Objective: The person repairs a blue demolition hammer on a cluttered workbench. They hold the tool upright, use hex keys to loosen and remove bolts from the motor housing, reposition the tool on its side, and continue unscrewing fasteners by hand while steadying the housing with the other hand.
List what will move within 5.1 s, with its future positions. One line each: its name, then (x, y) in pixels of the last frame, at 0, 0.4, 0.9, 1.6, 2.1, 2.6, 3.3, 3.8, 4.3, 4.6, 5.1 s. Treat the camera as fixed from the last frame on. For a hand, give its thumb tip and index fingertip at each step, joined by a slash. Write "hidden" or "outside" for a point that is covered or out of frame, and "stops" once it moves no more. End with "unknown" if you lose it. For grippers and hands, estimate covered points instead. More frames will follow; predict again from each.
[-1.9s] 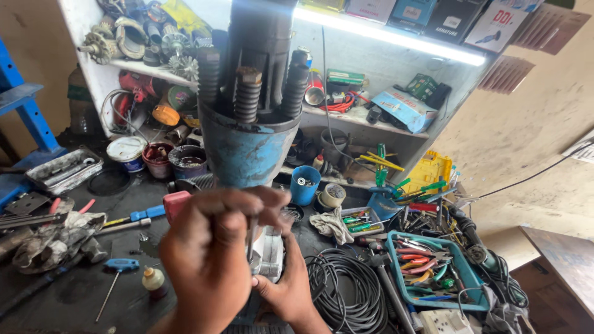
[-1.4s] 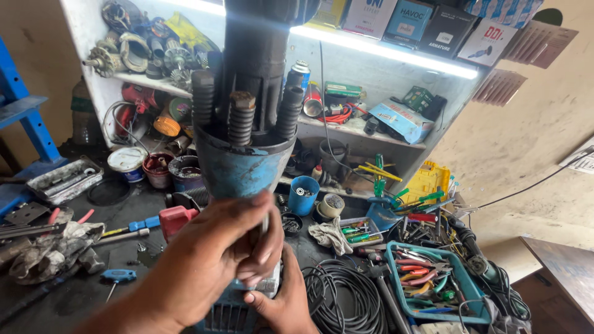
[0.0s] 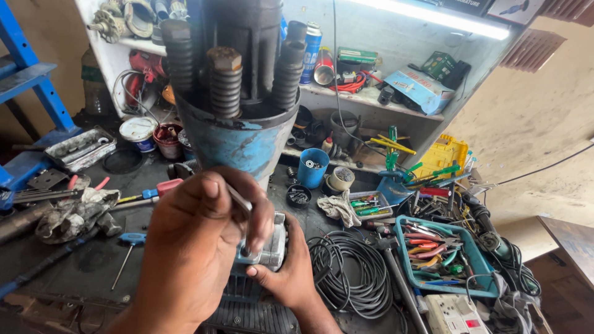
blue demolition hammer: (239, 153) (243, 150) (241, 149) (240, 161) (241, 166) (269, 166) (370, 229) (368, 268) (353, 283) (338, 254) (309, 230)
silver L-shaped hex key: (245, 210) (263, 212) hidden hidden (215, 230) (68, 260) (153, 207) (171, 196) (214, 202) hidden hidden
dark socket-head bolt: hidden hidden hidden hidden hidden hidden hidden (249, 197) (228, 213) (212, 225) (174, 255)
left hand: (211, 184)/(250, 198) (272, 167)/(260, 233) (292, 207)/(271, 198) (343, 232)/(324, 210) (264, 215)/(223, 225) (83, 273)/(40, 244) (226, 174)/(249, 151) (222, 190)/(225, 193) (262, 201)/(260, 193) (261, 202)/(255, 192) (160, 247)/(169, 233)
right hand: (245, 271)/(278, 213) (247, 268)/(276, 212) (247, 264)/(272, 216) (251, 251)/(268, 215) (246, 260)/(275, 206) (254, 260)/(283, 210) (307, 294)/(329, 250) (315, 274)/(335, 242) (307, 270)/(321, 245) (301, 290)/(310, 262) (298, 293)/(303, 253)

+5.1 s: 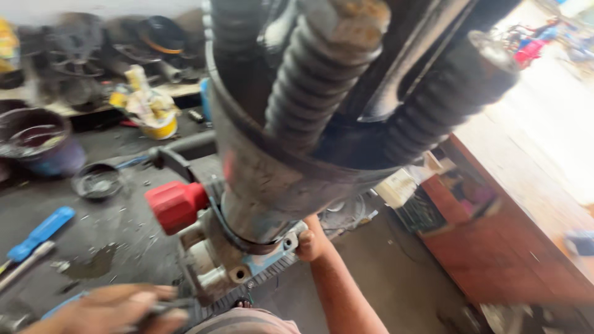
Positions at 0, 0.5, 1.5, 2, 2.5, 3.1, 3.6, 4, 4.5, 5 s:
blue demolition hammer: (278, 176) (247, 157) (202, 115) (205, 108) (199, 114) (194, 118) (196, 120) (195, 121) (191, 122) (188, 125)
silver L-shaped hex key: hidden hidden (202, 270) (249, 247) (268, 256) (286, 263) (218, 239) (221, 238) (186, 239) (272, 242)
dark socket-head bolt: (175, 305) (223, 276) (239, 255) (243, 257) (276, 279) (284, 275) (255, 255) (243, 246) (252, 247) (262, 240)
left hand: (150, 313)/(144, 291) (225, 277)/(210, 273) outside/(130, 308) (229, 182)/(254, 152) (242, 209)/(247, 154) (258, 186)/(300, 192) (131, 159)/(201, 180) (208, 224)/(213, 197) (70, 264)/(145, 231) (265, 233)/(214, 203)
right hand: (311, 238)/(279, 198) (297, 233)/(262, 177) (274, 214)/(251, 164) (274, 213)/(250, 163) (279, 216)/(252, 164) (279, 214)/(252, 164) (279, 214)/(251, 163) (275, 212)/(249, 159) stops

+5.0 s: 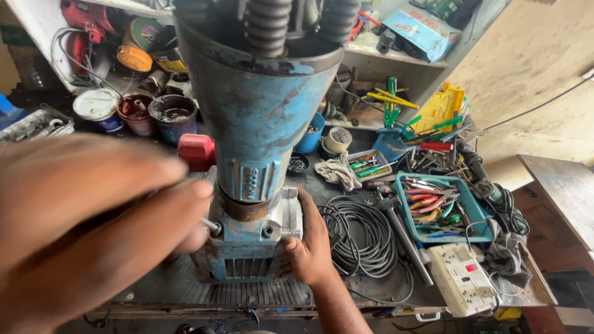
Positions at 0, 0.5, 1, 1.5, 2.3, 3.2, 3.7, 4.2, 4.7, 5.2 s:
blue demolition hammer: (252, 139) (250, 139) (254, 140) (267, 134) (278, 143) (281, 148) (289, 159) (286, 160) (276, 160) (278, 149)
silver L-shaped hex key: (204, 222) (181, 215) (168, 201) (117, 250) (151, 225) (115, 180) hidden (158, 178) (164, 201) (131, 196)
dark socket-head bolt: (216, 229) (219, 233) (215, 234) (161, 263) (189, 236) (180, 239) (133, 213) (201, 223) hidden hidden
left hand: (193, 205)/(176, 165) (105, 139)/(170, 161) (188, 177)/(181, 133) outside/(14, 226) (210, 175)/(146, 166) (66, 106)/(168, 158) unknown
right hand: (289, 240)/(295, 188) (287, 241)/(296, 189) (288, 243)/(294, 190) (287, 241)/(294, 189) (285, 242)/(295, 190) (284, 257)/(301, 194) (282, 262)/(300, 196) (281, 251)/(294, 191) (280, 250)/(295, 190) (281, 255)/(293, 193)

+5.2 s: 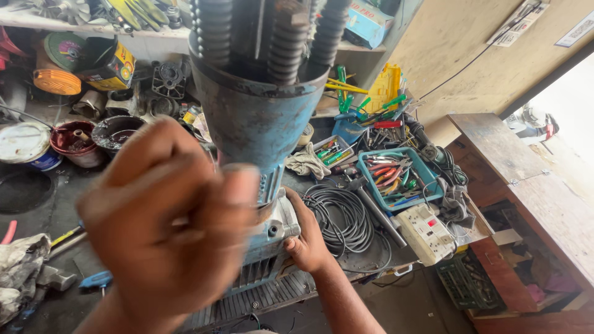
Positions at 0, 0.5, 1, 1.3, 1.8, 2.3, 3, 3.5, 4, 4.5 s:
silver L-shaped hex key: (182, 223) (211, 239) (213, 235) (214, 233) (216, 230) (211, 233) (206, 236) (211, 227) (244, 208) (280, 187)
left hand: (259, 184)/(212, 217) (199, 183)/(233, 217) (279, 213)/(241, 208) (215, 190)/(207, 195) (89, 196)/(159, 195) (233, 192)/(185, 216) (215, 196)/(161, 193) (209, 186)/(163, 184) (235, 218)/(196, 196) (282, 192)/(254, 200)
right hand: (286, 243)/(277, 187) (283, 242)/(277, 187) (283, 241)/(279, 190) (285, 240)/(277, 186) (283, 239)/(277, 185) (282, 240)/(277, 187) (284, 240)/(276, 186) (283, 235)/(274, 183) (282, 233)/(274, 180) (277, 227)/(273, 182)

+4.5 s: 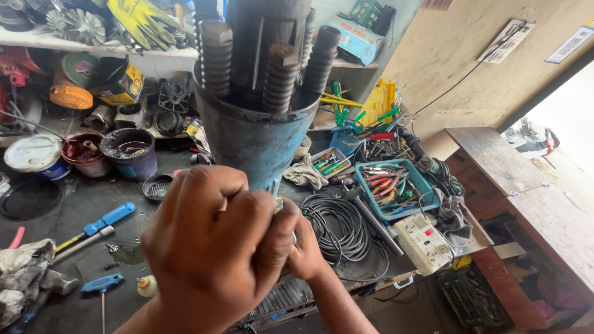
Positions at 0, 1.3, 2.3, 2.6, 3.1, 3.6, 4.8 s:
blue demolition hammer: (254, 162) (256, 158) (225, 157) (228, 148) (218, 150) (208, 151) (210, 150)
silver L-shaped hex key: (278, 206) hidden hidden hidden (188, 220) hidden hidden
left hand: (280, 210)/(253, 219) (256, 208)/(254, 200) (209, 164)/(174, 166) (200, 153)/(192, 197) (123, 224)/(155, 191) (196, 147)/(183, 176) (168, 142)/(140, 143)
right hand: (277, 244)/(273, 199) (279, 248)/(274, 196) (264, 244)/(261, 196) (264, 244)/(259, 195) (264, 244)/(258, 194) stops

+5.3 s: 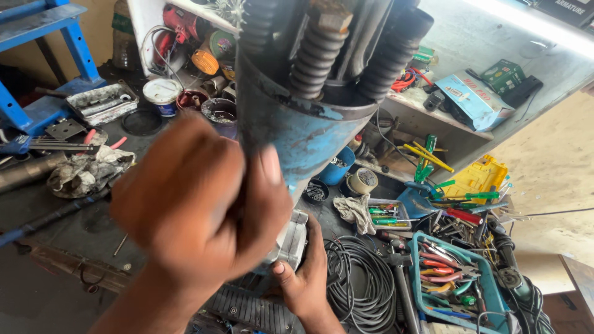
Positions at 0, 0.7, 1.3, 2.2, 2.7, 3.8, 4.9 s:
blue demolition hammer: (297, 158) (286, 165) (291, 154) (282, 150) (310, 151) (261, 173) (267, 139)
silver L-shaped hex key: hidden (215, 193) (208, 160) (198, 111) (250, 199) (181, 186) (205, 210)
left hand: (263, 155)/(228, 197) (210, 130)/(241, 198) (282, 159)/(216, 181) (227, 95)/(197, 93) (279, 141)/(243, 178) (140, 82)/(179, 135) (247, 142)/(227, 141)
right hand: (278, 268)/(305, 212) (275, 267)/(302, 212) (273, 267)/(298, 209) (277, 261)/(303, 210) (274, 269)/(300, 212) (268, 266)/(300, 209) (271, 245)/(304, 200)

